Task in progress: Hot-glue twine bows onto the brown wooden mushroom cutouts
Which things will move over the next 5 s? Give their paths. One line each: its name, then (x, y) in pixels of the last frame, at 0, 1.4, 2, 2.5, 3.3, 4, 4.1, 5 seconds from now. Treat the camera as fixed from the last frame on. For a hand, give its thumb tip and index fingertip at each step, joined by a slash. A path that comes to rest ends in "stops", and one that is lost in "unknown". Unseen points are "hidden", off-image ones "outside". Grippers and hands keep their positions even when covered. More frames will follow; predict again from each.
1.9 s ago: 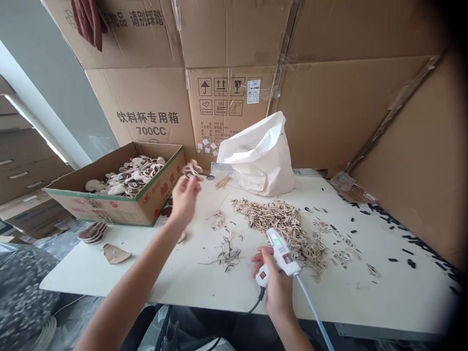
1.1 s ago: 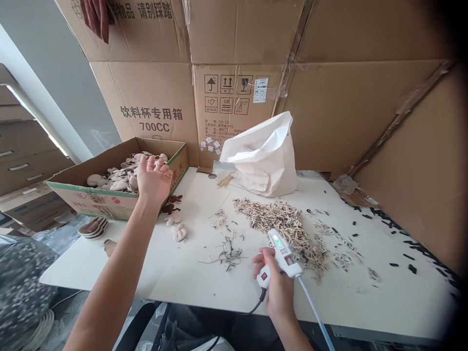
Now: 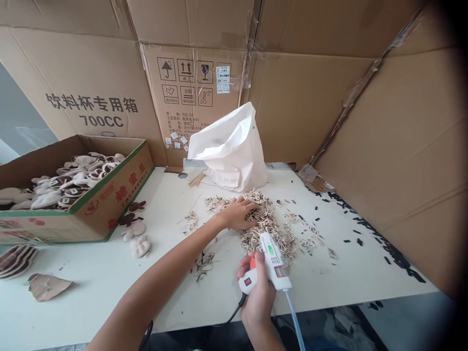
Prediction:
white hot glue gun: (271, 263) (268, 260) (264, 258) (257, 256) (244, 261) stops
brown cutout with twine bow: hidden (243, 197) (225, 202) (213, 218) (213, 221) stops
left hand: (258, 223)/(261, 209) (254, 203)/(252, 200) (227, 204)/(226, 206) (214, 221)/(211, 222) (212, 218)/(209, 222) (214, 221)/(210, 225) stops
right hand: (259, 251)/(252, 257) (254, 249)/(249, 254) (251, 249)/(245, 255) (243, 250)/(240, 257) (231, 258)/(225, 273) (228, 260)/(226, 276) stops

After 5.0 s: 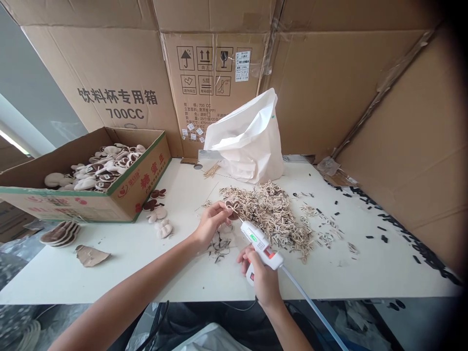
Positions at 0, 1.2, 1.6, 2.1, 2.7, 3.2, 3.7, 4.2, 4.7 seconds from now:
white hot glue gun: (260, 248) (261, 247) (260, 247) (261, 247) (270, 247) (276, 245) (279, 245) stops
brown cutout with twine bow: (232, 212) (230, 209) (230, 209) (231, 209) (236, 214) (247, 240) (250, 239) (249, 246) (250, 244)
left hand: (231, 210)/(228, 213) (231, 209)/(226, 212) (231, 209)/(227, 212) (230, 208)/(227, 212) (235, 212)/(234, 214) (247, 237)/(247, 238) (246, 241)/(246, 233) (246, 241)/(250, 237) (238, 219)/(235, 218)
right hand: (245, 249)/(245, 261) (247, 250)/(246, 260) (246, 251)/(244, 262) (246, 250)/(244, 261) (256, 244)/(248, 248) (256, 237)/(256, 241) (257, 236)/(258, 242) (255, 237)/(258, 240) (259, 236)/(261, 242)

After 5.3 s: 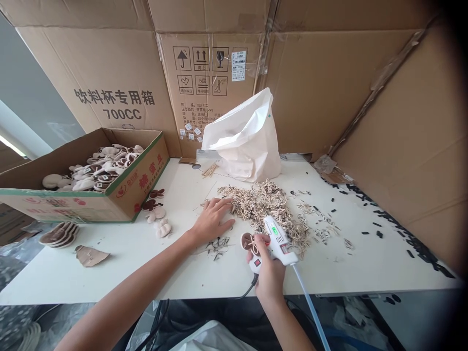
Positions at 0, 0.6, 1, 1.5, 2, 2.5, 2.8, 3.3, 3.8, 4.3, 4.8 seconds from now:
small white tag: hidden hidden hidden hidden hidden hidden (234, 213) (239, 228) (242, 238) (244, 243) (244, 242)
left hand: (233, 220)/(236, 207) (229, 217)/(231, 215) (229, 217)/(231, 214) (229, 216)/(229, 216) (228, 215)/(228, 216) (225, 203)/(225, 206) (234, 212)/(233, 210) (238, 226)/(242, 225) (241, 241)/(244, 237) stops

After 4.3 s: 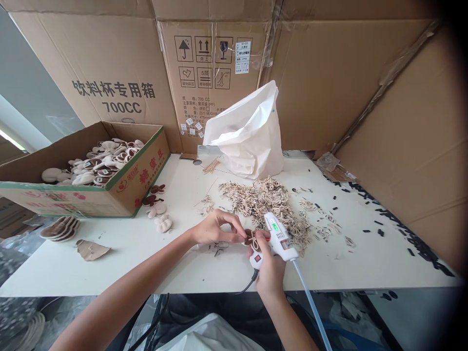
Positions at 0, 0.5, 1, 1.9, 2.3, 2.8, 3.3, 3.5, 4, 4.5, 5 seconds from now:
left hand: (243, 241)/(247, 236) (244, 239)/(247, 236) (245, 238)/(247, 235) (244, 237)/(246, 232) (245, 237)/(245, 234) (245, 235)/(244, 234) (245, 233)/(244, 233) (245, 233)/(243, 233) (245, 233)/(244, 228) (247, 229)/(239, 237) (247, 224)/(238, 236)

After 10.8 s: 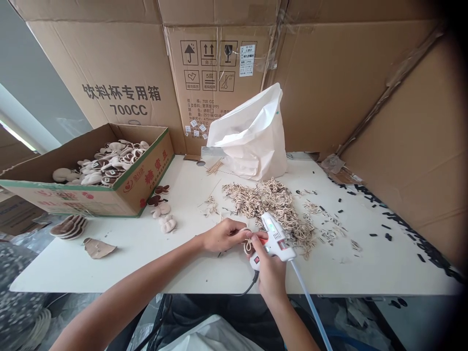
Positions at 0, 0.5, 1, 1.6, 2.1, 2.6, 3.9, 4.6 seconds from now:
left hand: (252, 233)/(245, 244) (251, 227)/(247, 245) (246, 221)/(236, 240) (248, 236)/(242, 241) (239, 207)/(230, 225) (251, 229)/(240, 235) (252, 229)/(242, 242) (252, 229)/(243, 242)

